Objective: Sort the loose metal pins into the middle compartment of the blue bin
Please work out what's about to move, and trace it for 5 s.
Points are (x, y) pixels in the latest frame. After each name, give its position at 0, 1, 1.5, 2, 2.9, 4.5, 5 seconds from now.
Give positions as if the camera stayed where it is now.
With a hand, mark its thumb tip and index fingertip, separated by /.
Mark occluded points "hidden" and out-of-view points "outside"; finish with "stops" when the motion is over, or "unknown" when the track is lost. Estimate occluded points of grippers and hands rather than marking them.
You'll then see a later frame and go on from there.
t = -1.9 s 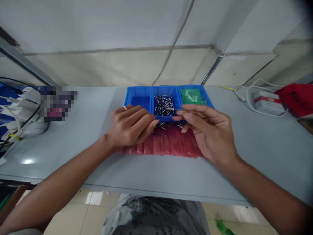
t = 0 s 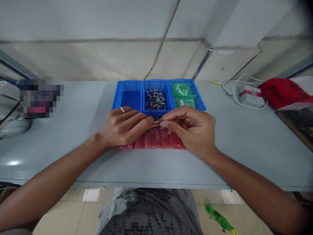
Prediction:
empty blue plastic bin: (129, 96) (129, 96) (129, 96) (127, 88) (127, 90) (125, 91) (120, 88)
bunch of loose metal pins: (159, 119) (159, 119) (159, 119) (140, 128) (147, 119) hidden (172, 118)
left hand: (152, 124)/(150, 121) (151, 122)/(148, 119) (143, 114)/(142, 112) (140, 100)/(146, 99) (133, 95)/(147, 99) (136, 102)/(141, 95) (131, 98)/(138, 93)
right hand: (162, 122)/(166, 121) (166, 121)/(169, 116) (183, 99)/(177, 93) (148, 132)/(139, 126) (135, 129)/(132, 129) unknown

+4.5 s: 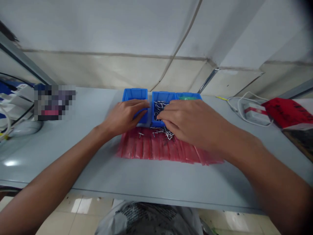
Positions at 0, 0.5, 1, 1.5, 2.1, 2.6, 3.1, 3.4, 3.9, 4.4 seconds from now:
empty blue plastic bin: (135, 101) (131, 98) (132, 96) (132, 97) (132, 97) (132, 97) (133, 98) (133, 97) (138, 100) (139, 102)
bunch of loose metal pins: hidden (178, 130) (178, 130) (157, 131) (170, 132) (170, 132) (170, 132) (170, 132) (163, 133) (164, 132)
left hand: (145, 112)/(150, 106) (141, 108)/(147, 103) (140, 108)/(147, 103) (142, 108)/(149, 102) (142, 107)/(149, 102) (142, 107)/(149, 104) (143, 108)/(150, 104) (143, 108)/(150, 104) (151, 114)/(154, 105) (154, 124)/(158, 116)

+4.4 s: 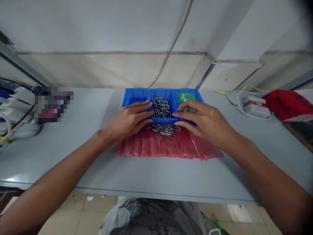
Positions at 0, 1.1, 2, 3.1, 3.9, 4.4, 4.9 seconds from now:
small metal pin: hidden hidden hidden hidden hidden (167, 127) (173, 111)
left hand: (151, 122)/(155, 114) (160, 129)/(161, 122) (155, 125)/(157, 124) (146, 115)/(142, 122) (154, 121)/(142, 130) (160, 129)/(160, 126) (152, 125)/(147, 124)
right hand: (178, 121)/(174, 116) (178, 123)/(175, 110) (175, 127)/(174, 122) (184, 116)/(180, 100) (174, 132)/(166, 131) (175, 129)/(177, 125) (181, 117)/(181, 111)

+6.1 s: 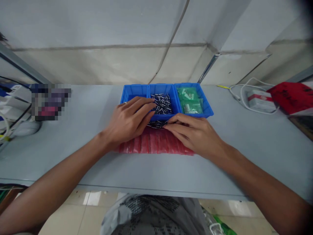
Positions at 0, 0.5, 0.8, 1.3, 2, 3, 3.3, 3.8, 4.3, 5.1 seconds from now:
left hand: (152, 115)/(157, 106) (155, 125)/(162, 122) (160, 134)/(167, 131) (157, 122)/(156, 123) (158, 125)/(157, 123) (156, 122)/(148, 127) (156, 122)/(150, 126) (156, 127)/(152, 129) (165, 134)/(162, 129) (161, 129)/(154, 127)
right hand: (173, 127)/(164, 128) (177, 122)/(168, 110) (168, 134)/(166, 109) (177, 127)/(176, 121) (176, 127)/(177, 122) (172, 130)/(163, 126) (169, 131)/(165, 128) (170, 129)/(161, 124) (167, 130)/(169, 116) (173, 126)/(175, 122)

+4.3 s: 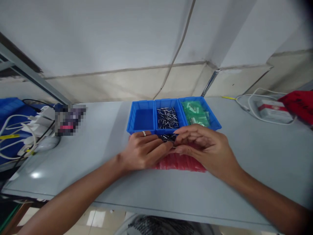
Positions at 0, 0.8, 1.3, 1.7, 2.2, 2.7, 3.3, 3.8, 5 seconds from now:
left hand: (172, 150)/(169, 145) (168, 145)/(162, 143) (165, 144)/(156, 145) (151, 127)/(139, 139) (157, 131)/(144, 141) (157, 133)/(145, 142) (160, 133)/(162, 126) (160, 133)/(161, 126) (165, 202)/(181, 205)
right hand: (174, 147)/(175, 133) (179, 143)/(181, 139) (180, 142)/(181, 137) (181, 144)/(172, 140) (176, 146)/(168, 144) (176, 148)/(167, 147) (180, 144)/(171, 142) (188, 131)/(182, 130) (191, 155)/(181, 144)

